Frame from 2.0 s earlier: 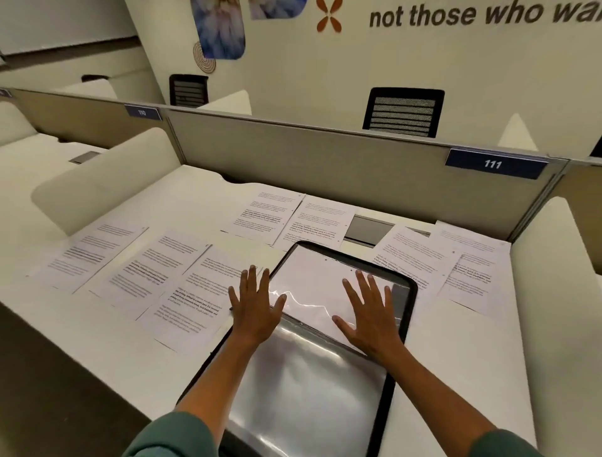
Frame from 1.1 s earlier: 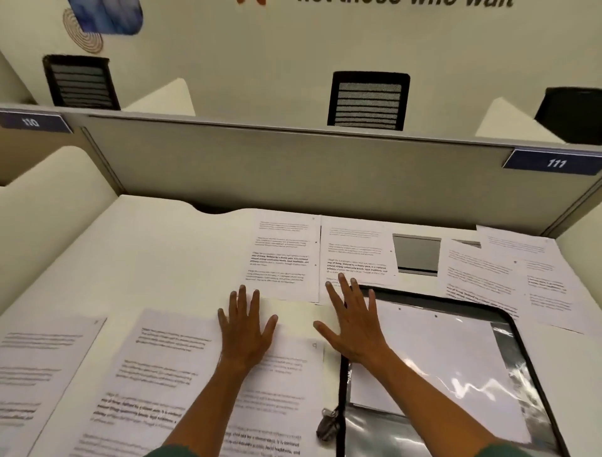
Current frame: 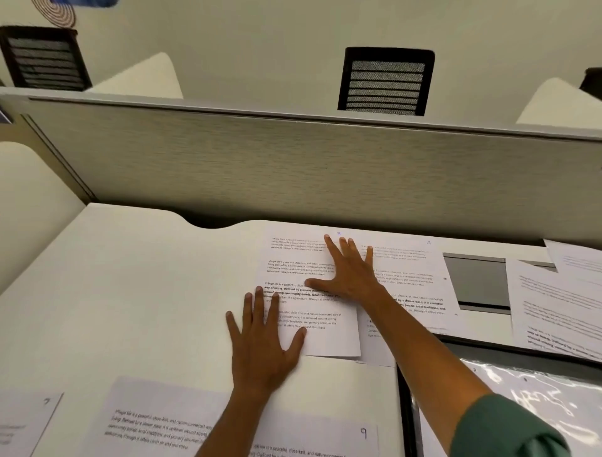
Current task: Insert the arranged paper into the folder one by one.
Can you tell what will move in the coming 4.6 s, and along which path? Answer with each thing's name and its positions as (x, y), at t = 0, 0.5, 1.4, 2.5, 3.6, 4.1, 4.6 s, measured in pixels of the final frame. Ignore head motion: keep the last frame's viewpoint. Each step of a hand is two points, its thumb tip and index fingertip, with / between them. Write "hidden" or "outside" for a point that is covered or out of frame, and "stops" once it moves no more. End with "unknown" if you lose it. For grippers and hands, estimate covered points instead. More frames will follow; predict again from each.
printed paper sheet: (309, 290) (307, 288) (383, 341) outside outside outside outside
black folder with clear plastic sleeves: (503, 400) (503, 400) (503, 400) (503, 400) (503, 400) (503, 400) outside
left hand: (300, 329)/(273, 298) (300, 329)/(273, 297) (308, 335)/(282, 309) outside outside outside outside
right hand: (307, 280)/(329, 235) (305, 283)/(324, 235) (414, 336)/(465, 310) outside outside outside outside

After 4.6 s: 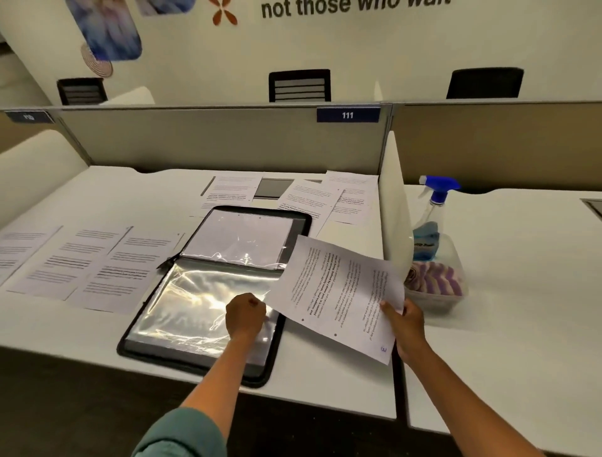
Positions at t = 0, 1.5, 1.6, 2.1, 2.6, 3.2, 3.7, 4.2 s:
printed paper sheet: (337, 296) (328, 344) (328, 345) (329, 340) (320, 331) (304, 322) (275, 313) (268, 311)
black folder with clear plastic sleeves: (224, 281) (226, 280) (227, 281) (228, 281) (228, 280) (232, 282) (234, 285) (235, 288)
left hand: (257, 311)/(260, 316) (271, 319)/(271, 323) (272, 319)/(272, 323) (271, 316)/(270, 317) (276, 315)/(271, 313) (210, 310)/(206, 311) (201, 306)/(196, 303) (200, 295)/(186, 287)
right hand: (381, 302)/(385, 298) (325, 338)/(328, 305) (305, 339)/(305, 307) (264, 346)/(267, 308) (265, 344)/(254, 315) (262, 345)/(251, 318) (241, 335)/(236, 305) (260, 325)/(253, 297)

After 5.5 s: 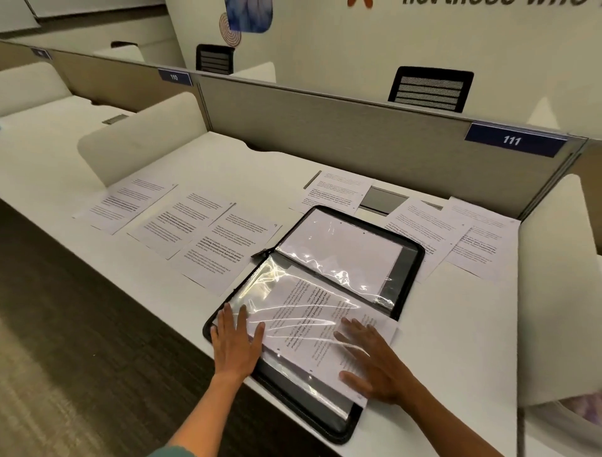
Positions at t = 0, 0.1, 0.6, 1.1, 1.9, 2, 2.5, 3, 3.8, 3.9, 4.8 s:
printed paper sheet: (316, 330) (317, 330) (304, 326) (296, 318) (299, 307) (299, 310) (317, 282) (343, 260) (335, 251) stops
black folder with clear plastic sleeves: (322, 302) (322, 302) (323, 303) (322, 301) (319, 293) (321, 296) (318, 302) (326, 300) (337, 286) stops
left hand: (261, 324)/(243, 305) (262, 322)/(243, 306) (266, 324)/(243, 303) (269, 326)/(239, 305) (276, 315)/(238, 306) (279, 310)/(242, 302) (293, 256)/(293, 256) (326, 259)/(321, 251) (305, 216)/(306, 205) (301, 209)/(303, 200) (310, 204)/(313, 195)
right hand: (340, 370)/(336, 331) (347, 376)/(342, 339) (329, 364)/(324, 330) (325, 354)/(323, 325) (358, 394)/(364, 353) (353, 402)/(358, 354) (389, 319)/(387, 324) (412, 279)/(408, 279) (335, 218)/(357, 204) (332, 211)/(354, 197) (340, 195)/(363, 180)

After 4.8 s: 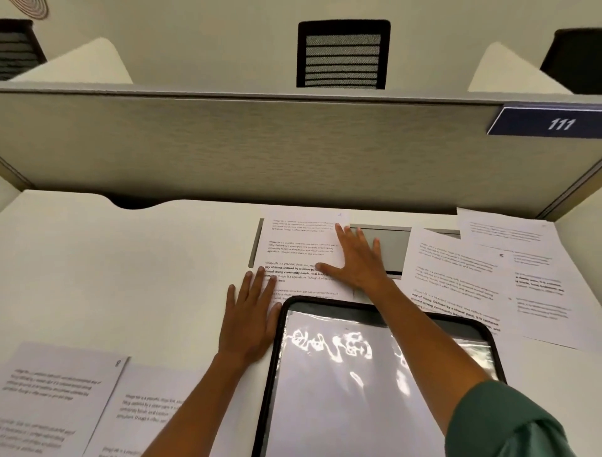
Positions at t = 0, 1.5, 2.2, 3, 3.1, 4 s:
printed paper sheet: (303, 256) (296, 252) (319, 262) (445, 404) (461, 441) outside
left hand: (275, 303)/(271, 277) (275, 303)/(268, 276) (285, 283)/(263, 262) (390, 438)/(368, 416) outside/(375, 447) outside
right hand: (316, 264)/(339, 223) (312, 267)/(339, 221) (343, 240)/(403, 193) (505, 407)/(589, 352) (539, 430)/outside outside

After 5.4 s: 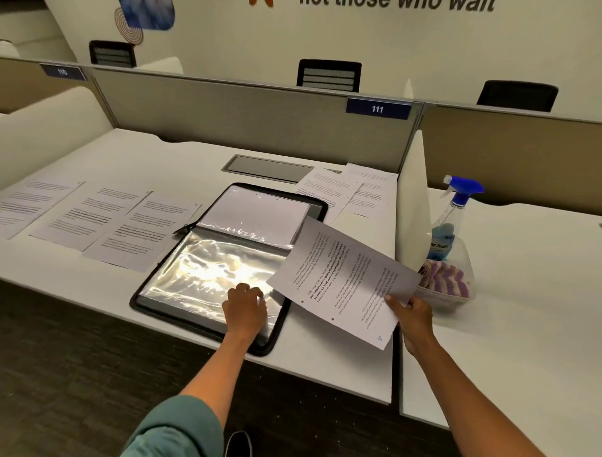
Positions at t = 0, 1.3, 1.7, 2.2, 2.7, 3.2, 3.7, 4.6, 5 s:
printed paper sheet: (344, 282) (352, 303) (335, 322) (331, 326) (337, 328) (336, 331) (338, 320) (315, 304) (302, 301)
black folder with clear plastic sleeves: (235, 256) (235, 253) (236, 254) (237, 255) (239, 255) (241, 258) (241, 258) (246, 261) (247, 261)
left hand: (262, 298)/(261, 296) (278, 298)/(276, 298) (279, 304)/(276, 304) (278, 306)/(277, 306) (277, 306)/(277, 308) (276, 301)/(275, 302) (279, 302)/(277, 300) (281, 301)/(274, 301) (226, 279)/(218, 279)
right hand: (384, 297)/(390, 291) (392, 317)/(396, 310) (368, 331)/(388, 308) (331, 323)/(340, 291) (289, 317)/(295, 284) (283, 319)/(280, 289) (280, 317)/(274, 289) (277, 310)/(272, 280) (282, 309)/(278, 281)

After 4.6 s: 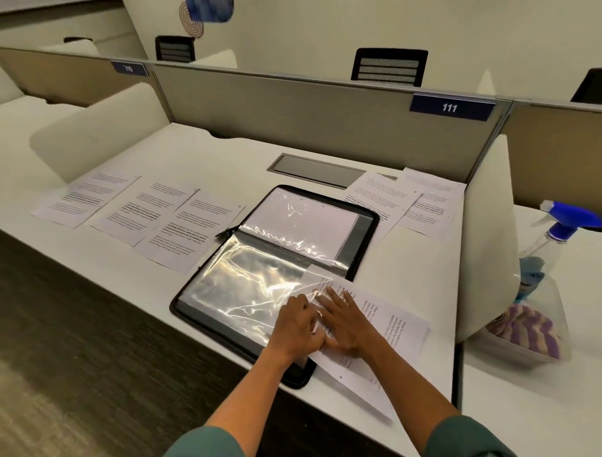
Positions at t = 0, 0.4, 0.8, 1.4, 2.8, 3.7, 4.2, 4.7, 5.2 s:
printed paper sheet: (356, 332) (342, 328) (317, 313) (298, 302) (262, 290) (259, 288) (256, 281) (279, 255) (299, 225)
black folder with clear plastic sleeves: (284, 269) (281, 266) (283, 270) (281, 270) (279, 269) (278, 271) (280, 270) (279, 273) (280, 255)
left hand: (319, 328)/(311, 327) (262, 295)/(254, 293) (230, 306)/(216, 292) (233, 301)/(214, 282) (233, 299)/(205, 281) (233, 300)/(203, 277) (218, 289)/(224, 279) (242, 221)/(244, 212) (293, 225)/(289, 211)
right hand: (314, 337)/(310, 300) (319, 337)/(317, 303) (293, 326)/(292, 294) (290, 325)/(289, 293) (283, 317)/(286, 286) (300, 311)/(305, 287) (314, 322)/(322, 289) (331, 274)/(330, 276) (360, 232)/(359, 231)

